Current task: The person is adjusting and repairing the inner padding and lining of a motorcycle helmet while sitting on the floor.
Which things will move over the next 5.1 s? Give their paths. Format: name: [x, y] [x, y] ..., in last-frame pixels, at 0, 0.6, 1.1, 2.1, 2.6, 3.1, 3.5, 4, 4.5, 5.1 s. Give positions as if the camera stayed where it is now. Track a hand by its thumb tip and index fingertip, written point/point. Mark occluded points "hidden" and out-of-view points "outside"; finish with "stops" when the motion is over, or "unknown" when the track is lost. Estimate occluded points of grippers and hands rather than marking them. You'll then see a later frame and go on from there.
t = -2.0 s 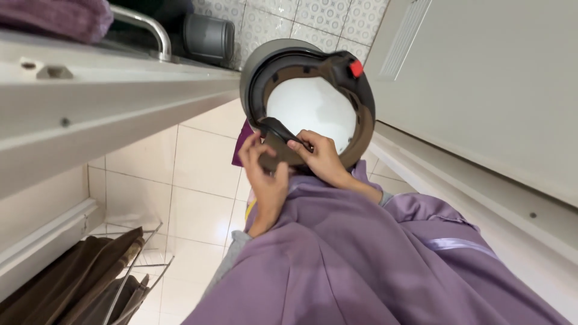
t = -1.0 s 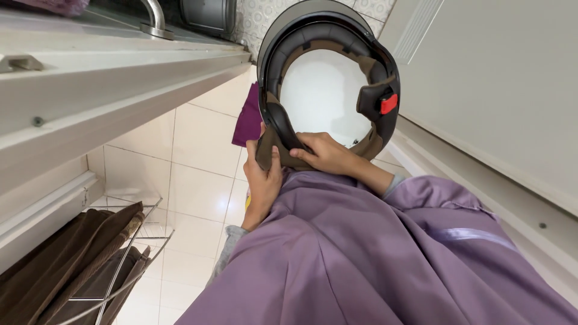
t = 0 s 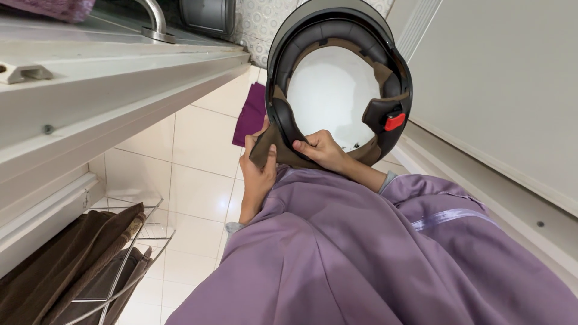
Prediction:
cream motorcycle helmet with brown lining: [338, 86] [329, 86] [334, 85] [317, 93] [303, 105] [308, 108] [306, 110] [306, 114] [304, 117] [299, 117]
left hand: [271, 143]/[268, 136] [281, 158]/[268, 134] [285, 168]/[269, 138] [292, 172]/[287, 142] [294, 206]/[286, 168] [292, 202]/[289, 188] [291, 201]/[288, 186] [289, 203]/[292, 187] [288, 209]/[293, 187] [290, 207]/[294, 192]
right hand: [294, 142]/[315, 156] [283, 130]/[284, 124] [288, 125]/[290, 129] [296, 145]/[292, 147] [299, 167]/[297, 168] [302, 182]/[298, 172] [298, 188]/[278, 163] [279, 172]/[281, 169] [279, 171]/[280, 164] [280, 177]/[285, 175]

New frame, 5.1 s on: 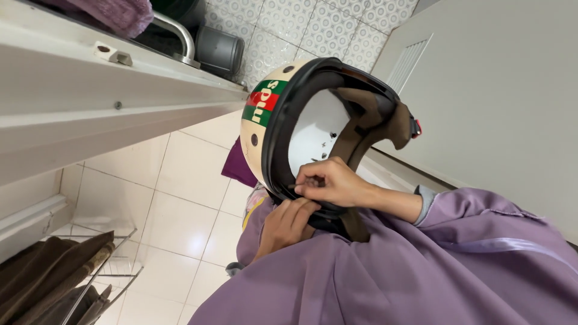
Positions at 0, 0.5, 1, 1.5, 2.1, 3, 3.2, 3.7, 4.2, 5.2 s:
cream motorcycle helmet with brown lining: [322, 137] [331, 131] [327, 137] [327, 131] [321, 133] [308, 112] [312, 120] [292, 103] [295, 116] [290, 132]
left hand: [307, 219]/[314, 203] [314, 220]/[315, 208] [310, 215]/[313, 201] [307, 210]/[319, 189] [291, 203]/[296, 183] [255, 138]/[251, 111] [253, 128]/[255, 110] [295, 143]/[284, 117] [298, 146]/[274, 133] [313, 203]/[270, 198]
right hand: [300, 190]/[304, 189] [308, 195]/[312, 192] [304, 186]/[303, 180] [377, 138]/[372, 122] [365, 133]/[368, 130] [336, 152]/[343, 145] [346, 154]/[348, 151] [336, 173]/[315, 136] [327, 142]/[333, 135] [326, 169]/[327, 175]

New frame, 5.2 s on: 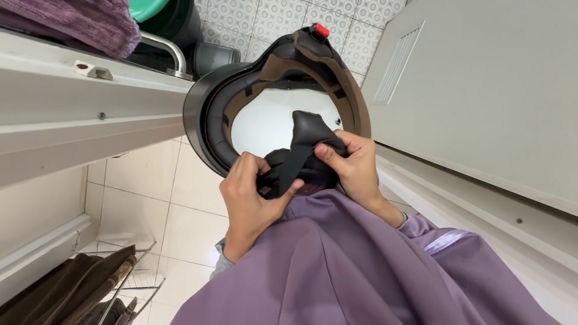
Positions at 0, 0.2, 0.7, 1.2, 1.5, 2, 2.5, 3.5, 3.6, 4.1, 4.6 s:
cream motorcycle helmet with brown lining: [278, 113] [279, 108] [281, 108] [287, 104] [281, 114] [327, 133] [333, 133] [327, 132] [327, 133] [328, 137] [327, 130]
left hand: [304, 178]/[263, 175] [290, 164]/[258, 176] [296, 161]/[257, 168] [285, 163]/[246, 149] [290, 192]/[255, 170] [296, 222]/[286, 209] [305, 229]/[293, 210] [307, 231]/[297, 211] [306, 232]/[297, 213] [296, 231]/[297, 222] [294, 229]/[289, 221]
right hand: [316, 146]/[320, 154] [307, 162]/[315, 160] [309, 159]/[310, 150] [300, 160]/[289, 145] [313, 215]/[298, 180] [328, 231]/[319, 222] [295, 217]/[279, 173] [312, 201]/[285, 180] [314, 200]/[288, 186] [310, 220]/[292, 204] [306, 221]/[308, 209]

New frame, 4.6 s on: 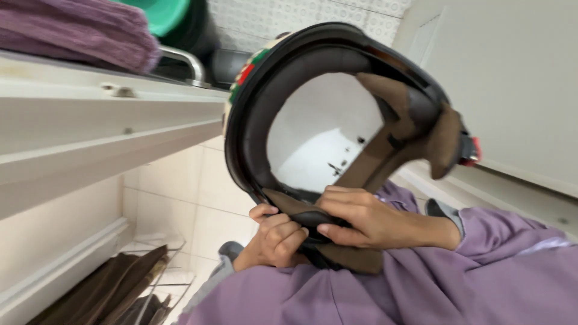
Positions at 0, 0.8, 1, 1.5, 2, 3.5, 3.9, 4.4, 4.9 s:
cream motorcycle helmet with brown lining: [339, 138] [358, 153] [348, 156] [339, 147] [330, 145] [333, 171] [338, 175] [337, 167] [326, 144]
left hand: [309, 239]/[303, 232] [285, 278]/[282, 255] [276, 270]/[276, 249] [232, 304]/[255, 242] [197, 277]/[228, 225] outside/[265, 270] outside/[267, 268] outside/[278, 268] [280, 243]/[266, 219]
right hand: [320, 233]/[322, 220] [301, 245]/[320, 237] [296, 239]/[317, 232] [296, 273]/[284, 235] [270, 242]/[234, 250] [269, 250]/[291, 252] [277, 256]/[280, 257] [246, 221]/[261, 212] [265, 185]/[262, 190]

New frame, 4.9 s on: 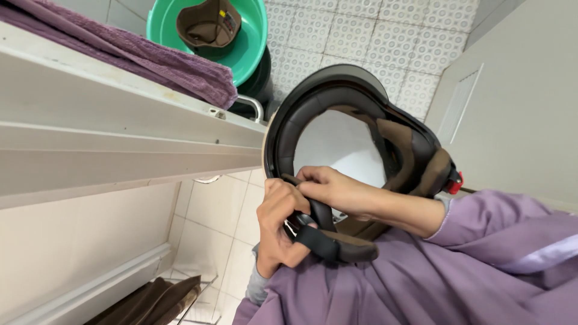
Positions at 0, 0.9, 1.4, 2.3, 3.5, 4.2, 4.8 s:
cream motorcycle helmet with brown lining: [352, 158] [371, 158] [343, 145] [334, 158] [340, 147] [335, 137] [342, 140]
left hand: [312, 233]/[302, 213] [316, 241]/[304, 227] [343, 235]/[336, 214] [320, 229]/[319, 211] [388, 268]/[361, 202] [367, 239]/[357, 197] [341, 232]/[324, 199]
right hand: [300, 192]/[297, 197] [311, 205]/[319, 200] [310, 183]/[307, 193] [333, 223]/[334, 221] [349, 165]/[338, 201] [416, 155]/[453, 140] [476, 133]/[458, 132]

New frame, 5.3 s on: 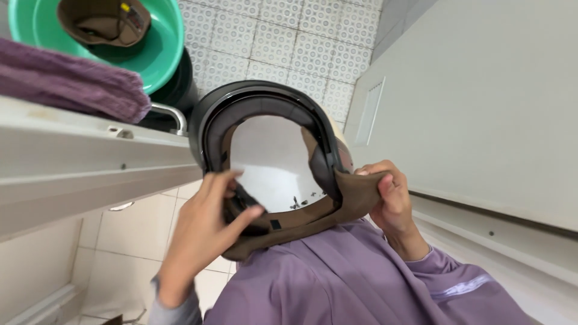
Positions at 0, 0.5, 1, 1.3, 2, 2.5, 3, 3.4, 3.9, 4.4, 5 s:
cream motorcycle helmet with brown lining: [269, 164] [278, 154] [291, 149] [292, 151] [310, 161] [314, 159] [337, 153] [344, 155] [345, 148] [345, 149] [317, 164]
left hand: [265, 215]/[242, 178] [341, 178]/[332, 171] [348, 159]/[341, 171] [347, 158]/[346, 169] [355, 163]/[363, 156] [288, 239]/[293, 211] [286, 233]/[291, 231] [286, 233]/[291, 235] [277, 231]/[284, 235] [277, 232]/[282, 237] [298, 243]/[289, 229]
right hand: [391, 179]/[366, 176] [403, 163]/[378, 167] [407, 155]/[383, 157] [407, 161]/[384, 156] [340, 167]/[340, 144] [478, 227]/[412, 226] [466, 303]/[400, 266] [431, 289]/[396, 271] [420, 297]/[395, 274] [460, 278]/[409, 249] [386, 132]/[374, 155]

